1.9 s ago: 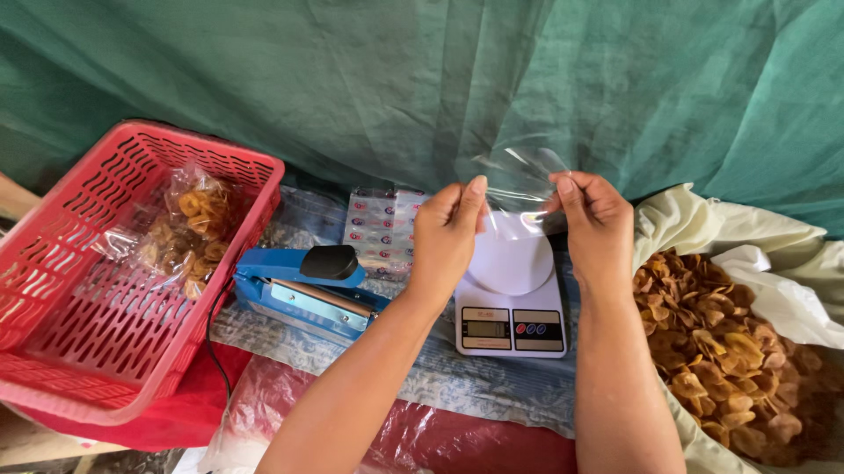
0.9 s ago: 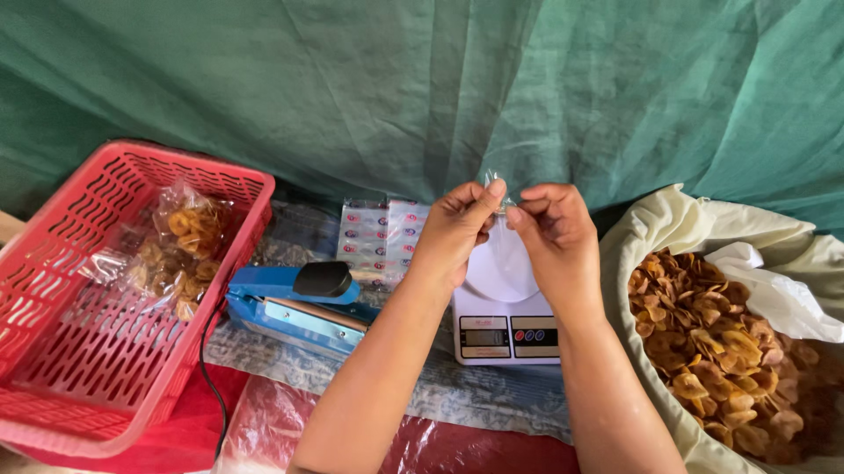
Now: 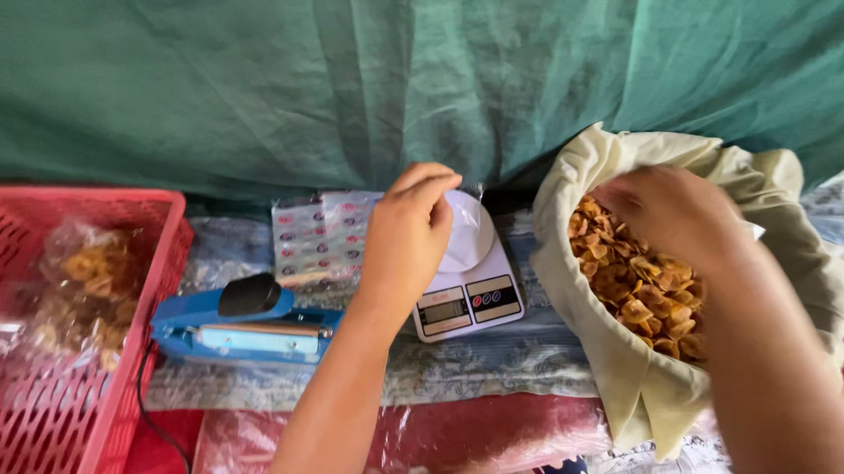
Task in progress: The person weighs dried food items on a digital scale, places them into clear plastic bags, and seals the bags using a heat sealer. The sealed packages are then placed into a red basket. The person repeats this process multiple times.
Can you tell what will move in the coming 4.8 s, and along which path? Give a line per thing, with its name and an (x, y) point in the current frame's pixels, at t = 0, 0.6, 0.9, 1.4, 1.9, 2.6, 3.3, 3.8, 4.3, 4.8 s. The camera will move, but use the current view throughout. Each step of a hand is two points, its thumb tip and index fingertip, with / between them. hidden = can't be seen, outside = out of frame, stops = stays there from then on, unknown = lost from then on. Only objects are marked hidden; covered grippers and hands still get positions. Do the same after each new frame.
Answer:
clear plastic bag: (462, 221) (490, 239) (502, 241) (503, 226) (494, 226) (507, 231) (501, 227) (515, 232) (501, 226) (519, 229)
dried banana chip: hidden (653, 220) (496, 196) (495, 250) hidden hidden hidden hidden hidden hidden
dried banana chip: hidden hidden hidden hidden (640, 269) (510, 224) hidden hidden hidden hidden
left hand: (443, 201)/(454, 181) (476, 218)/(487, 200) (480, 221)/(494, 203) (475, 215)/(488, 185) (471, 214)/(480, 185) (487, 223)/(496, 190) (479, 216)/(487, 188) (490, 226)/(499, 196) (478, 213)/(486, 183) (496, 227)/(505, 196)
right hand: (610, 203)/(606, 196) (669, 227)/(685, 222) (512, 206)/(511, 197) (532, 208)/(525, 186) (650, 273)/(654, 263) (529, 212)/(544, 200) (666, 271)/(668, 257) (529, 213)/(526, 188) (645, 261)/(645, 251) (547, 203)/(539, 182)

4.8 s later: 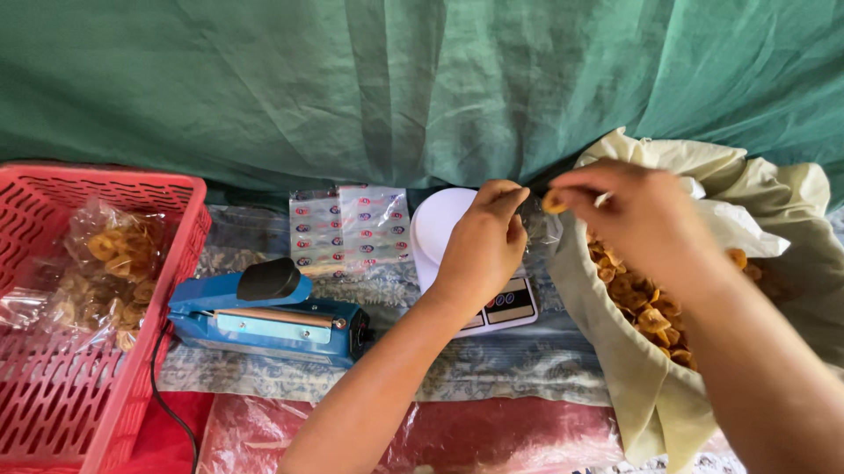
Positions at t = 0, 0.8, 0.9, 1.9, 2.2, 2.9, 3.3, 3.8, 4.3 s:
clear plastic bag: (538, 224) (524, 224) (526, 226) (518, 219) (516, 216) (520, 219) (521, 221) (509, 214) (517, 217)
dried banana chip: hidden (602, 191) (578, 187) hidden hidden hidden hidden hidden hidden
dried banana chip: hidden hidden hidden hidden hidden (623, 201) (513, 227) hidden hidden
left hand: (515, 221)/(526, 191) (505, 218)/(513, 189) (505, 217)/(514, 188) (495, 208)/(506, 176) (493, 209)/(503, 176) (499, 213)/(508, 183) (497, 214)/(507, 183) (491, 209)/(500, 180) (497, 215)/(507, 183)
right hand: (569, 198)/(561, 177) (605, 192)/(603, 178) (585, 188)/(578, 171) (653, 217)/(645, 209) (628, 238)/(633, 222) (636, 205)/(632, 190) (556, 208)/(535, 175) (615, 217)/(601, 204) (541, 196)/(534, 167)

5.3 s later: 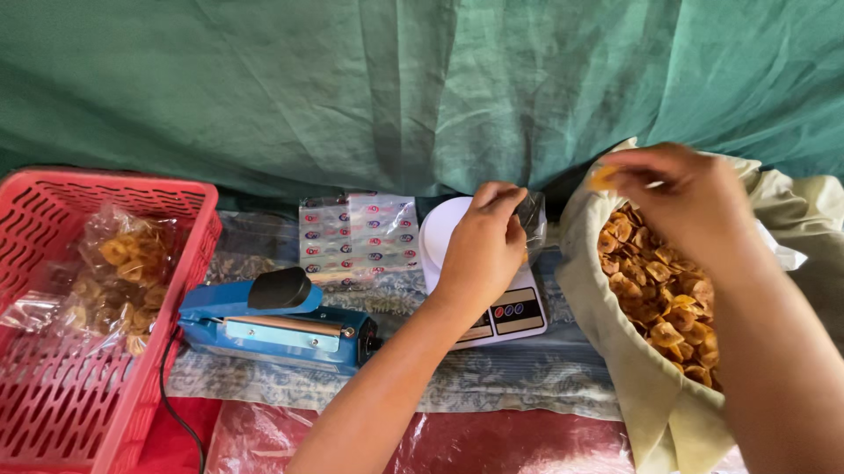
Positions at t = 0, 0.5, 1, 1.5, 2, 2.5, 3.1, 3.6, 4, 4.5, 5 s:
dried banana chip: hidden hidden (623, 205) (658, 182) (666, 198) (651, 213) (634, 187) hidden hidden hidden hidden
left hand: (511, 225)/(522, 193) (500, 209)/(507, 181) (507, 215)/(516, 186) (505, 214)/(513, 183) (505, 214)/(512, 185) (505, 212)/(512, 184) (508, 220)/(517, 190) (498, 205)/(506, 174) (500, 220)/(517, 197) (492, 216)/(499, 197) (504, 228)/(510, 207)
right hand: (619, 186)/(615, 164) (617, 222)/(615, 221) (630, 207)/(637, 204) (675, 184)/(660, 174) (677, 189)/(669, 184) (663, 205)/(654, 203) (644, 192)/(625, 156) (558, 221)/(528, 193) (572, 221)/(558, 203) (631, 240)/(633, 238) (581, 202)/(571, 180)

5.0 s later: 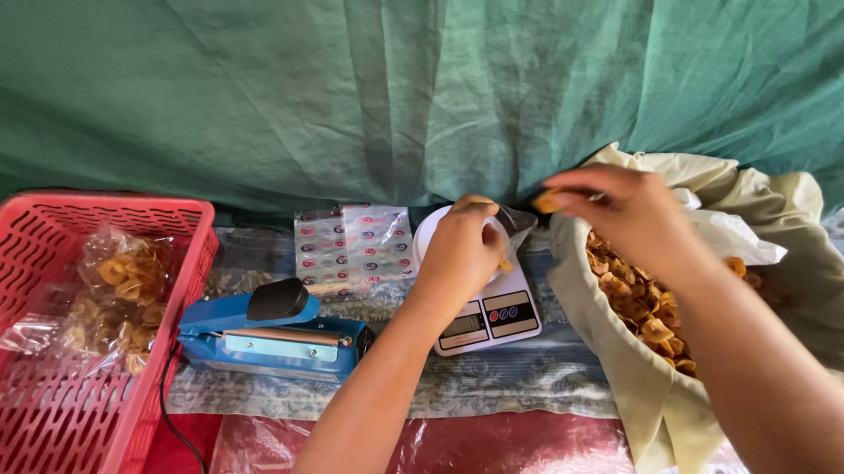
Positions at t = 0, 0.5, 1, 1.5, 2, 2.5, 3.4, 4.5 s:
clear plastic bag: (509, 236) (504, 236) (509, 235) (507, 235) (506, 235) (507, 236) (489, 233) (495, 232)
dried banana chip: hidden hidden hidden hidden (620, 252) (612, 219) (488, 240) hidden
left hand: (491, 231)/(496, 211) (485, 227)/(490, 205) (488, 225)/(494, 205) (486, 226)/(494, 205) (485, 226)/(492, 205) (487, 228)/(493, 206) (468, 221)/(475, 201) (471, 222)/(479, 198)
right hand: (562, 203)/(552, 183) (606, 281)/(591, 250) (642, 239)/(630, 224) (614, 251)/(606, 234) (618, 258)/(612, 243) (620, 217)/(614, 206) (513, 238)/(505, 227) (649, 236)/(633, 220)

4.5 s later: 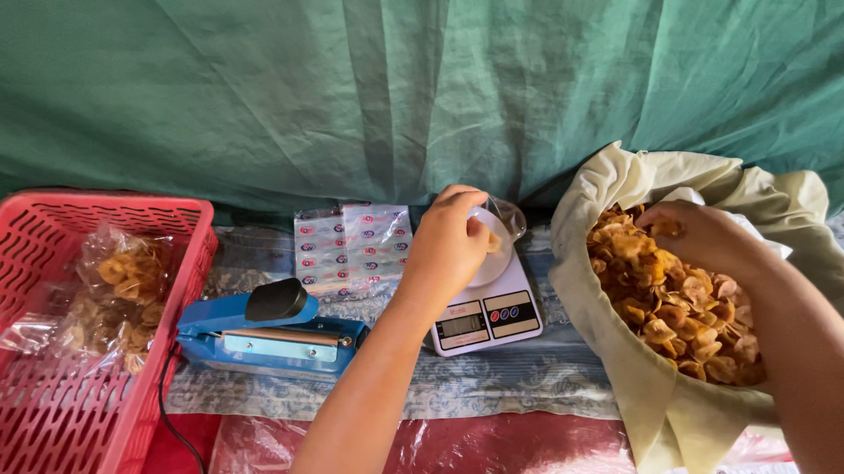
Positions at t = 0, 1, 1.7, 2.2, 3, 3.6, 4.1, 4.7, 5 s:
dried banana chip: (663, 228) (607, 213) hidden hidden hidden hidden hidden hidden hidden
dried banana chip: hidden hidden hidden (642, 222) (500, 255) hidden hidden hidden hidden
dried banana chip: hidden hidden hidden hidden hidden hidden (640, 277) (542, 208) (483, 232)
right hand: (653, 236)/(637, 220) (614, 213)/(619, 201) (657, 242)/(660, 234) (647, 229)/(649, 210) (537, 246)/(525, 228) (659, 319)/(647, 277) (649, 286)/(623, 270) (561, 217)/(554, 198) (519, 241)/(492, 222)

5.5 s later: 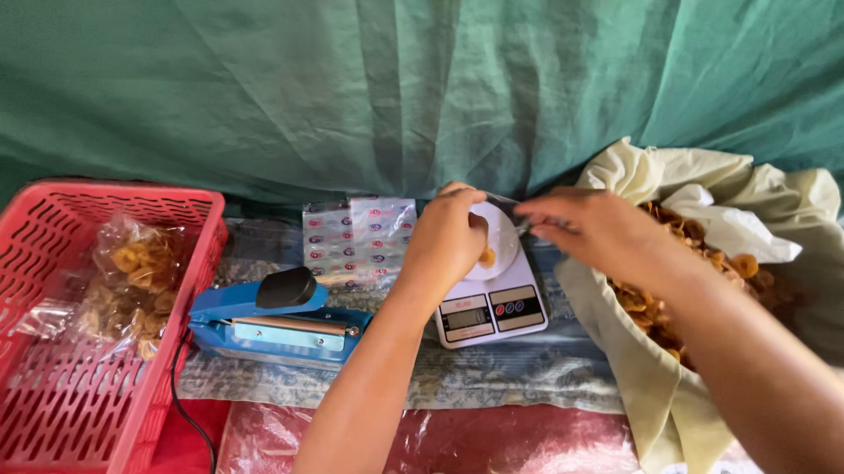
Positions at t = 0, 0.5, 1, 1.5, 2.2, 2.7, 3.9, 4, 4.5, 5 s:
clear plastic bag: (497, 232) (495, 229) (509, 241) (510, 232) (501, 235) (515, 235) (510, 242) (510, 241) (513, 238) (507, 229)
dried banana chip: hidden hidden (521, 208) (508, 238) hidden hidden hidden hidden hidden hidden
left hand: (474, 222)/(479, 200) (471, 219)/(477, 199) (490, 231)/(494, 210) (483, 220)/(488, 200) (479, 219)/(486, 199) (494, 226)/(498, 203) (491, 229)/(496, 202) (491, 228)/(495, 204) (492, 226)/(501, 203) (486, 220)/(495, 193)
right hand: (543, 234)/(524, 211) (659, 267)/(655, 256) (535, 210)/(523, 192) (534, 240)/(525, 233) (674, 256)/(668, 255) (557, 215)/(544, 194) (520, 221)/(515, 201) (515, 219)/(510, 200) (524, 221)/(512, 202) (526, 216)/(522, 203)

